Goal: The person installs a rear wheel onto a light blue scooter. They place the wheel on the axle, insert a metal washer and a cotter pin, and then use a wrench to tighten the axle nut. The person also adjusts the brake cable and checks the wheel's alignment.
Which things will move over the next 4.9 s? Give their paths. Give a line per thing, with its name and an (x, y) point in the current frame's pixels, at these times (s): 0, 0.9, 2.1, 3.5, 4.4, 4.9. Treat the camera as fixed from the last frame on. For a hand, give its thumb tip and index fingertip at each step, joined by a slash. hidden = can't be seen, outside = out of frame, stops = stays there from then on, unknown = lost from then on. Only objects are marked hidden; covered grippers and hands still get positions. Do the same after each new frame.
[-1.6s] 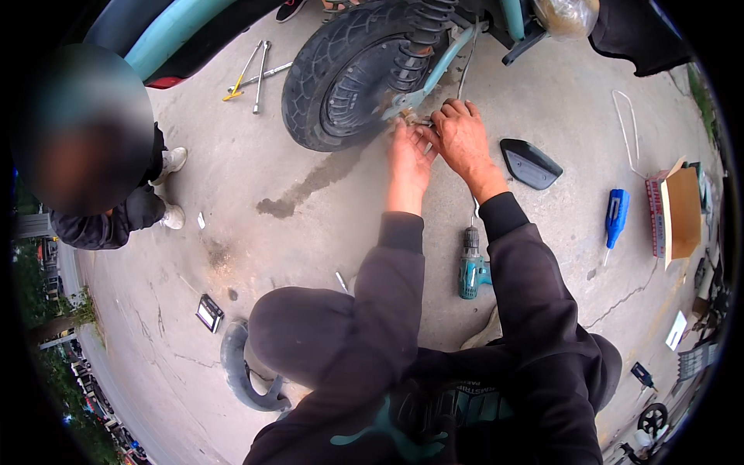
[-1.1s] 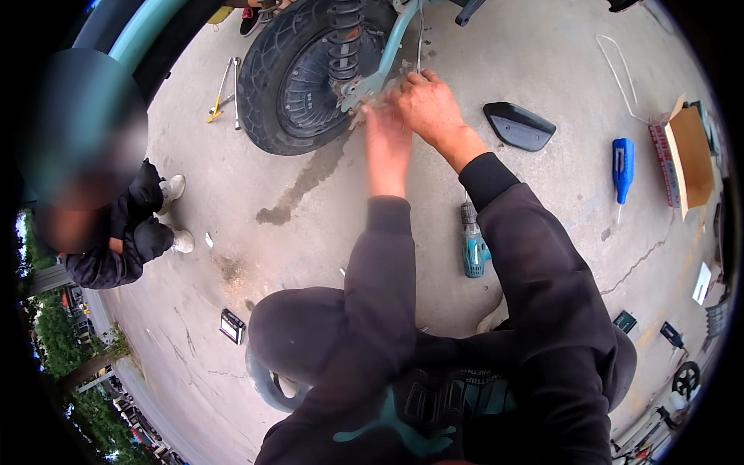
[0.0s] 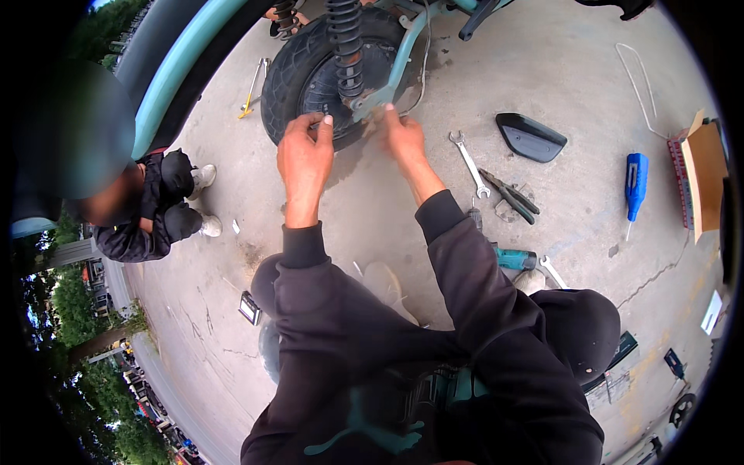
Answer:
black scooter rear wheel: (328, 79) (326, 87) (332, 88) (334, 95) stops
left hand: (330, 119)/(319, 122) (302, 111)/(263, 105) (306, 104)/(267, 99) (307, 100)/(267, 97) (303, 100)/(260, 96) (303, 100)/(260, 94)
right hand: (386, 105)/(383, 126) (380, 118)/(387, 134) (382, 122)/(396, 122) (393, 132)/(403, 118) (390, 124)/(407, 120) (388, 124)/(405, 121)

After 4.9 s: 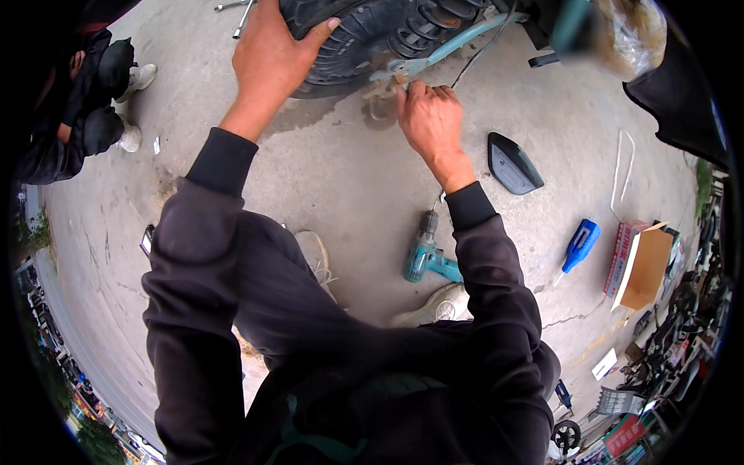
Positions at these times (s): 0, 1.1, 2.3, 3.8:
black scooter rear wheel: (351, 37) (366, 21) (353, 35) (349, 38)

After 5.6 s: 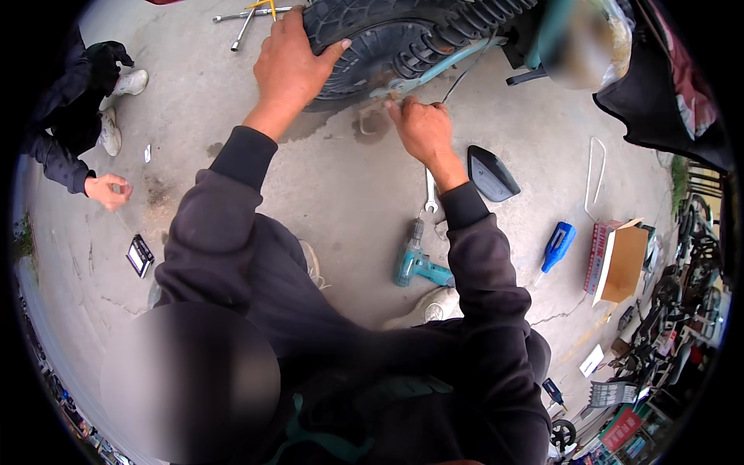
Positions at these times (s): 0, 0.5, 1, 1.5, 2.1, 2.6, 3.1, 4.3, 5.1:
black scooter rear wheel: (372, 49) (373, 48) (368, 49) (362, 43) (355, 43) (358, 57) stops
thin grey brake cable: (455, 84) (455, 83) (458, 85) (454, 88) (445, 88) (460, 83) (469, 79) (465, 85) (465, 85)
left hand: (348, 41)/(301, 10) (349, 40)/(301, 7) (351, 40)/(302, 6) (342, 42)/(297, 9) (340, 44)/(292, 10) (413, 122)/(418, 116) (433, 115)/(442, 106) (429, 117)/(441, 114) (411, 90)/(429, 108)
right hand: (388, 107)/(408, 113) (390, 104)/(406, 117) (386, 100)/(403, 114) (378, 104)/(395, 115) (379, 108)/(395, 117) (430, 119)/(427, 102) (404, 110)/(427, 110) (399, 110)/(420, 110) (426, 112)/(433, 115)

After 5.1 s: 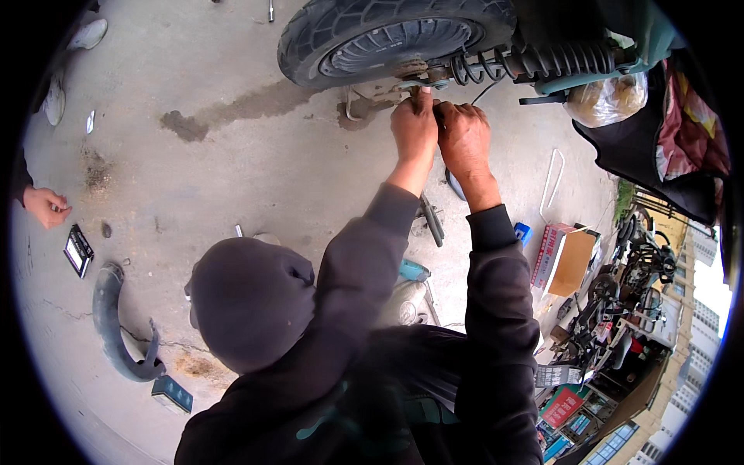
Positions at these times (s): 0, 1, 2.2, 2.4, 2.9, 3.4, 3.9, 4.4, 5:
left hand: (425, 84)/(434, 105) (418, 91)/(428, 94) (415, 89)/(431, 100) (422, 88)/(428, 104) (418, 85)/(425, 98) (404, 100)/(428, 94) (425, 112)/(427, 106) (436, 121)/(437, 110) (434, 139)/(444, 128)
right hand: (436, 111)/(442, 115) (431, 115)/(434, 110) (435, 118)/(440, 114) (434, 120)/(437, 112) (436, 117)/(440, 114) (405, 94)/(418, 100) (393, 94)/(399, 104) (403, 96)/(408, 103) (407, 102)/(425, 112)

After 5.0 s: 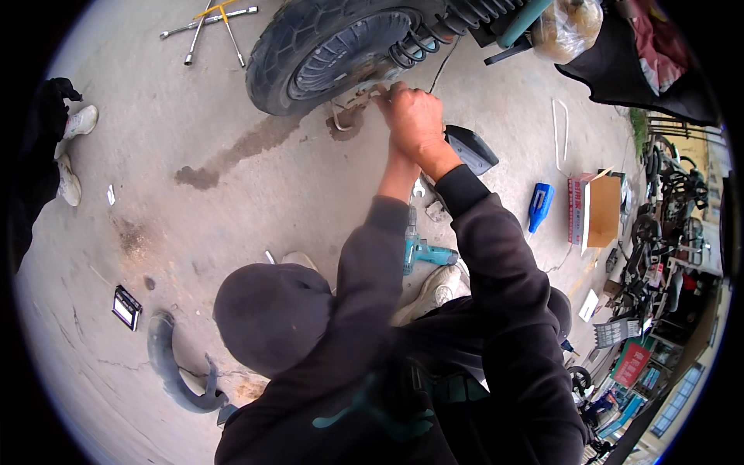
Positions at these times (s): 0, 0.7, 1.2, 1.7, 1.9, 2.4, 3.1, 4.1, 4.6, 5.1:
thin grey brake cable: (441, 70) (437, 62) (433, 67) (431, 64) (436, 63) (432, 58) (423, 80) (399, 73) (406, 73) (410, 74)
left hand: (414, 120)/(421, 106) (418, 125)/(414, 108) (400, 114)/(411, 104) (399, 113)/(410, 98) (401, 110)/(413, 94) (368, 95)/(386, 84) (365, 80)/(384, 80) (330, 76)/(345, 70) (332, 79)/(353, 73) (335, 81)/(360, 75)
right hand: (371, 96)/(392, 98) (381, 94)/(392, 83) (374, 97)/(391, 94) (374, 93)/(390, 95) (378, 95)/(393, 90) (374, 91)/(394, 96) (469, 143)/(474, 139) (472, 124)/(475, 120) (488, 144)/(491, 142) (486, 145)/(488, 138)

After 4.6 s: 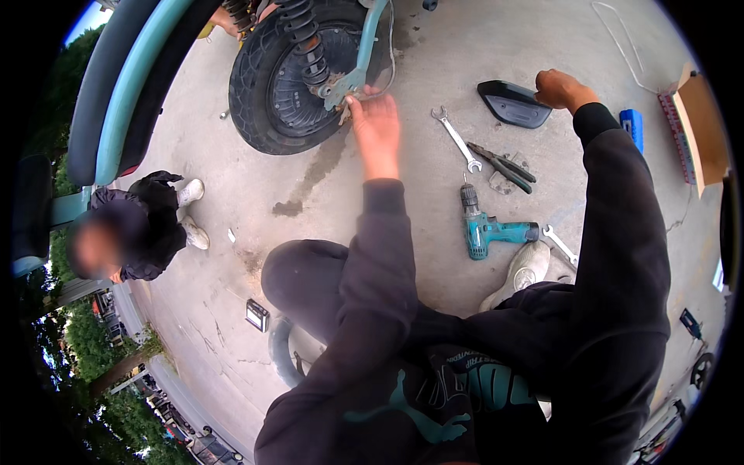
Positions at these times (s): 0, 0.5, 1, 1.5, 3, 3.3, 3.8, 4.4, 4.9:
black scooter rear wheel: (294, 84) (294, 84) (294, 84) (294, 84) (294, 84) (293, 80) (296, 74) (298, 75) (300, 69)
thin grey brake cable: (393, 66) (393, 66) (401, 59) (390, 64) (393, 49) (396, 65) stops
left hand: (341, 102)/(361, 87) (344, 102)/(364, 87) (345, 90)/(372, 80) (345, 94)/(364, 87) (288, 95)/(278, 87) (326, 82)/(301, 68) (329, 79)/(312, 81) stops
right hand: (539, 95)/(544, 91) (535, 97)/(537, 88) (547, 105)/(552, 98) (534, 103)/(538, 95) (369, 98)/(389, 80) (350, 99)/(362, 99) (350, 88)/(360, 111) (342, 99)/(359, 119) (347, 87)/(356, 112)

